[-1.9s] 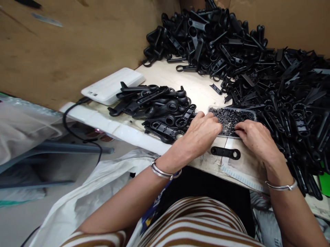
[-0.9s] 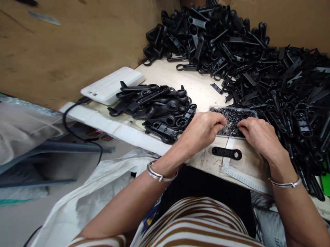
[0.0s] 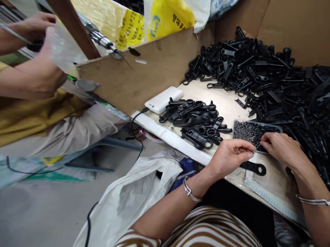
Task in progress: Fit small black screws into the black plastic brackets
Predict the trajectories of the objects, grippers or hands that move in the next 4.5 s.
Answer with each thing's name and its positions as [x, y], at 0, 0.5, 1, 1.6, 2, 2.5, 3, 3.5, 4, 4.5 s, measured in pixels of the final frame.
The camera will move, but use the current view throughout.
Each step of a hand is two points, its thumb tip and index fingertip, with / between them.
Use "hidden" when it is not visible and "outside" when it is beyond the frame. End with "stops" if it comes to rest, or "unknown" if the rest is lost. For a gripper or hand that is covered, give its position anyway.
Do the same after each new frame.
small black screw: [256, 151] [254, 154] [254, 154] [260, 157] [262, 160] [264, 162] [264, 164] [263, 164] [264, 167] [272, 173]
left hand: [257, 157]/[258, 152] [256, 156]/[255, 155] [256, 158]/[255, 155] [265, 159]/[258, 155] [268, 162]/[259, 156] [271, 166]/[262, 159] [265, 166]/[262, 161] [260, 165]/[264, 166] [260, 165]/[268, 171] [247, 167]/[255, 167]
right hand: [263, 142]/[263, 146] [265, 142]/[264, 146] [266, 141]/[263, 145] [267, 158]/[266, 156] [268, 161]/[268, 159] [269, 166]/[267, 161] [265, 165]/[269, 161] [265, 168]/[261, 167] [263, 166]/[260, 169] [276, 175]/[274, 177]

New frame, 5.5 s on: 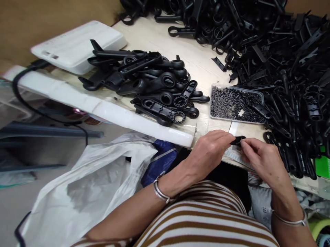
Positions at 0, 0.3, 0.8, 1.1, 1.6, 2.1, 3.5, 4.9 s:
left hand: [229, 141]/[236, 141] [229, 142]/[235, 142] [229, 142]/[234, 142] [229, 141]/[234, 142] [232, 144]/[237, 143] [233, 151]/[238, 149] [202, 118]/[203, 120] [214, 122]/[217, 126]
right hand: [241, 142]/[239, 149] [242, 142]/[240, 150] [242, 144]/[242, 152] [244, 147]/[238, 150] [244, 141]/[250, 130] [239, 140]/[242, 129] [256, 133]/[253, 125] outside

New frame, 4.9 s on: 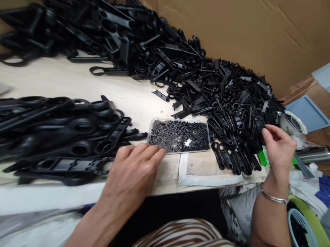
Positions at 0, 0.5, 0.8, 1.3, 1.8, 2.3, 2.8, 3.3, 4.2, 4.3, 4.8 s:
black plastic bracket with ring end: hidden hidden hidden hidden hidden hidden [128, 123] [126, 136] [176, 137] [178, 140] [196, 146]
black plastic bracket with ring end: [113, 135] [113, 135] [113, 135] [113, 135] [116, 137] [124, 142] [129, 151] [119, 160] [143, 161] [143, 160] [136, 190]
left hand: [156, 156]/[164, 157] [130, 164]/[141, 161] [85, 159]/[91, 160] [111, 150]/[113, 152] [93, 160]/[105, 161] [99, 162]/[102, 168] [96, 167]/[101, 173] [92, 170]/[96, 179] [117, 169]/[123, 164] [118, 173]/[118, 168] [148, 212]/[142, 218]

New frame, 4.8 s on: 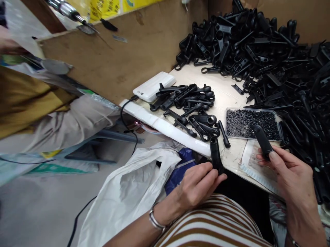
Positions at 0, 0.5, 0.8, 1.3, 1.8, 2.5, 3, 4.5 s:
black plastic bracket with ring end: [263, 142] [266, 148] [258, 158] [256, 160] [255, 158] [255, 158] [256, 158] [258, 159]
black plastic bracket with ring end: [216, 155] [222, 145] stops
left hand: [222, 175]/[218, 176] [238, 159]/[233, 162] [236, 161]/[234, 165] [246, 158]/[248, 158] [246, 158]/[246, 160] [245, 157]/[247, 161] [245, 157]/[247, 161] [240, 126]/[240, 134]
right hand: [268, 153]/[267, 144] [271, 161]/[268, 153] [268, 167]/[265, 153] [265, 167]/[261, 151] [272, 171]/[264, 162] [266, 165]/[260, 164] [266, 163]/[260, 166] [261, 132]/[262, 136]

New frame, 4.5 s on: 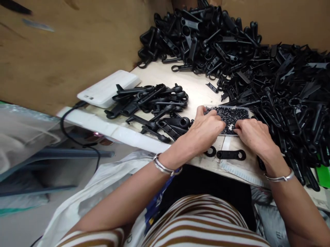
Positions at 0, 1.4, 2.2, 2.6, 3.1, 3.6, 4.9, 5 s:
small black screw: hidden [235, 137] [241, 146] [240, 147] [241, 151] stops
left hand: [216, 125]/[216, 133] [235, 139]/[233, 134] [239, 148]/[239, 142] [240, 149]/[239, 145] [239, 150]/[239, 146] [241, 153]/[242, 149] [238, 155]/[242, 155] [237, 155]/[242, 155]
right hand: [236, 128]/[238, 132] [241, 142]/[241, 137] [241, 148]/[241, 145] [240, 149]/[241, 146] [247, 154]/[250, 150] [252, 155]/[255, 151] [243, 156]/[239, 155] [243, 156]/[238, 155]

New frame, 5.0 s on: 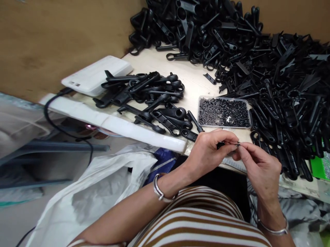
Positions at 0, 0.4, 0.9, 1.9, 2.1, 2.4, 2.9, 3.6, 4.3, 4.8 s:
black plastic bracket with ring end: hidden hidden [231, 146] [230, 147] [229, 147] [229, 146] [229, 146] [231, 142] [239, 146] [293, 163]
left hand: [234, 146]/[238, 146] [233, 147]/[238, 144] [227, 148]/[233, 144] [225, 149]/[228, 153] [224, 149]/[229, 153] [225, 150]/[229, 153] [225, 151]/[227, 154] [224, 151]/[230, 150] [228, 162]/[236, 158] [210, 149]/[222, 146]
right hand: [239, 147]/[235, 146] [239, 149]/[233, 147] [244, 148]/[240, 148] [237, 152]/[239, 160] [237, 151]/[240, 161] [237, 150]/[238, 159] [238, 150]/[237, 157] [242, 149]/[242, 145] [240, 146]/[245, 139] [293, 157]/[291, 141]

